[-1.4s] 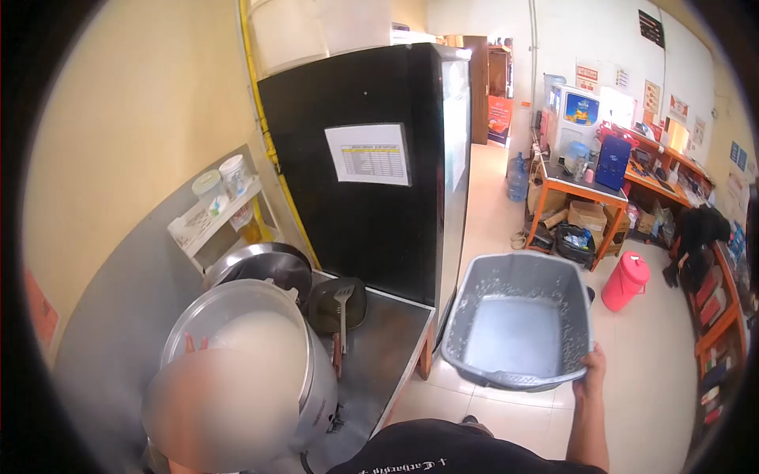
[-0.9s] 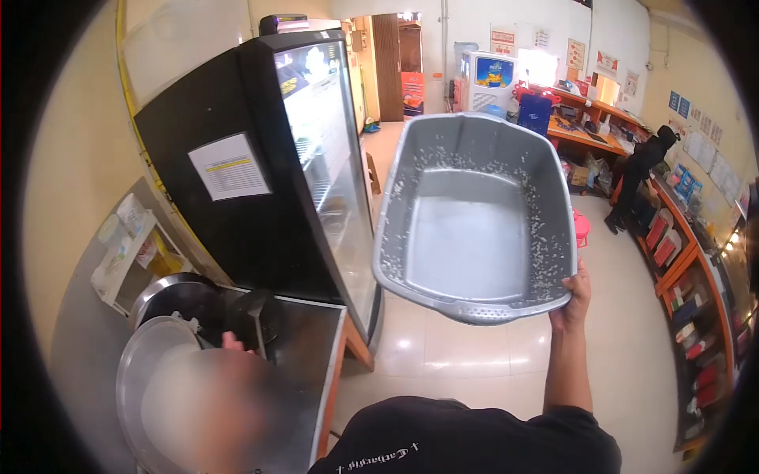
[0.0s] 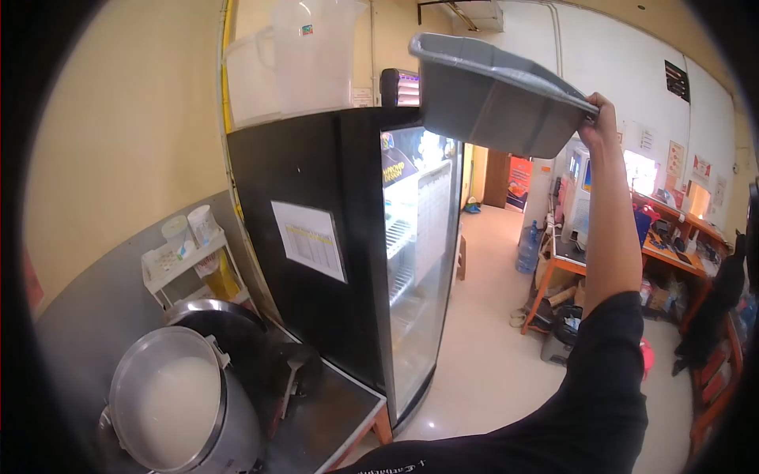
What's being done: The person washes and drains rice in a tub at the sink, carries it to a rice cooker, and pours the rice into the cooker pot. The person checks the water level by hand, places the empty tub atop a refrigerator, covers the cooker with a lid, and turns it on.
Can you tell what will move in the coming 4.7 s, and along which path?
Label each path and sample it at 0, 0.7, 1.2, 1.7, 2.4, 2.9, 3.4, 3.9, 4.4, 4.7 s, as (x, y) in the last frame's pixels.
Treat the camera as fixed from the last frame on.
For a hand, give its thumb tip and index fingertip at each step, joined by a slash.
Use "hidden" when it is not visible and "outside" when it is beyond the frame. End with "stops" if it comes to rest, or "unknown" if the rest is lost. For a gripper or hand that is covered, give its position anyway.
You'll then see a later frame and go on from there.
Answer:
gray plastic tub: (500, 97) (418, 66) (407, 78) (398, 81) hidden hidden hidden hidden hidden hidden
round steel rice cooker lid: (221, 331) (221, 331) (221, 331) (221, 331) (221, 331) (221, 331) (219, 302) (210, 285) (190, 233) (106, 244)
left hand: (339, 454)/(335, 449) (357, 419)/(350, 421) (365, 414)/(359, 420) (364, 432)/(362, 438) outside outside outside outside outside outside
right hand: (588, 97)/(591, 100) (490, 42)/(476, 54) (428, 63)/(437, 52) (461, 65)/(461, 56) (335, 414)/(331, 415) (239, 336)/(230, 329) (226, 342)/(220, 345) (210, 317)/(206, 318) (196, 266)/(196, 263) (102, 241)/(109, 246)

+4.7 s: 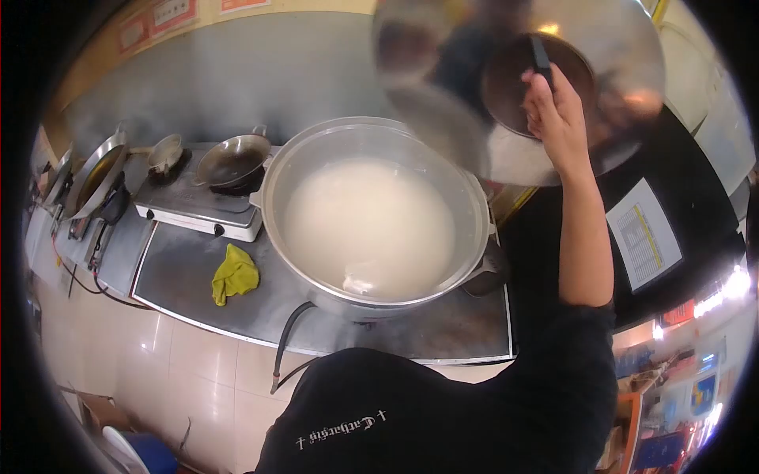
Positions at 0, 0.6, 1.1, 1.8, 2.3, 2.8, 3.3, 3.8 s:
round steel rice cooker lid: (522, 81) (366, 192) (371, 195) (378, 204) (378, 204) (378, 204) (378, 204) hidden
left hand: (280, 423)/(280, 420) (292, 441)/(293, 438) (292, 441)/(289, 441) outside outside outside outside outside
right hand: (532, 80)/(524, 85) (357, 144)/(373, 151) (365, 152)/(374, 160) (382, 194)/(373, 154) (360, 348)/(353, 346) (374, 318)/(366, 328) (367, 315)/(363, 322) (362, 331)/(375, 323)

